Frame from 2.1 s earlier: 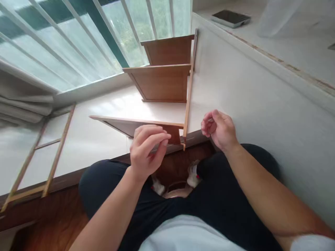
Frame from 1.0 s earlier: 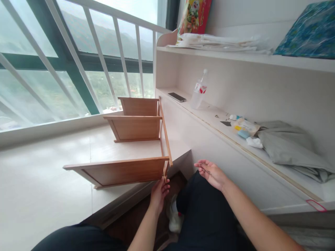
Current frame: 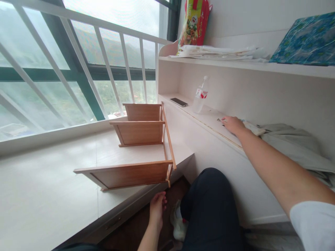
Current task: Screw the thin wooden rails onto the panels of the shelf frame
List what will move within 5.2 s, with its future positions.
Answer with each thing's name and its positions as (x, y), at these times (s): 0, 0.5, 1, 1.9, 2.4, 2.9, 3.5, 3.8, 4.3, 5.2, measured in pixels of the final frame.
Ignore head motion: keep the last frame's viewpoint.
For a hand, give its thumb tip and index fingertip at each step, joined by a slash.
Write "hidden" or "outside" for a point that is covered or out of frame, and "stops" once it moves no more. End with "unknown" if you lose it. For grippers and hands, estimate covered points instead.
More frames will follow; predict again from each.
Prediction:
small metal screw: hidden (220, 120) (219, 119) (168, 189) stops
left hand: (165, 193)/(165, 193) (166, 187)/(163, 184) (168, 183)/(166, 183) (164, 189)/(162, 187) (163, 189)/(162, 187) (163, 189)/(162, 187) (163, 189)/(162, 188) (163, 190)/(162, 188) (163, 189)/(162, 188) (170, 194)/(171, 195)
right hand: (223, 122)/(221, 120) (221, 122)/(221, 122) (221, 120)/(221, 120) (169, 190)/(169, 191) (169, 190)/(168, 191) (169, 190)/(167, 190) (167, 190)/(167, 192) (168, 189)/(167, 190) (167, 189)/(166, 190) (170, 182)/(169, 190)

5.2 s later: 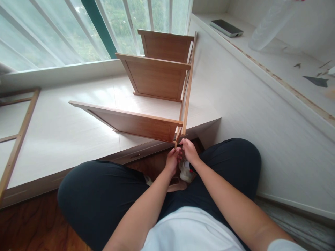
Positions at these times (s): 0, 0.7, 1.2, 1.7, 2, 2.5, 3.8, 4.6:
left hand: (181, 149)/(181, 150) (189, 151)/(186, 151) (186, 148)/(185, 148) (187, 146)/(186, 145) (185, 144)/(184, 143) stops
right hand: (183, 138)/(181, 145) (190, 135)/(186, 139) (190, 139)/(189, 142) (189, 148)/(189, 149) (188, 148)/(187, 151) (188, 147)/(185, 150) (188, 146)/(184, 146) (189, 146)/(184, 143)

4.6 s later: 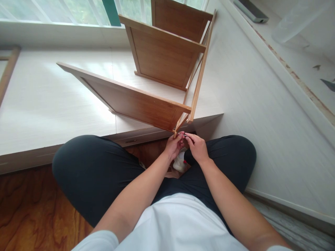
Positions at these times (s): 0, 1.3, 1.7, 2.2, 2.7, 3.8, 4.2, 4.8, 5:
right hand: (187, 137)/(183, 134) (187, 134)/(185, 138) (188, 136)/(184, 135) (185, 135)/(187, 141) (185, 135)/(186, 140) (185, 137)/(182, 135) (184, 134)/(182, 138) (184, 135)/(184, 142) (184, 134)/(184, 141)

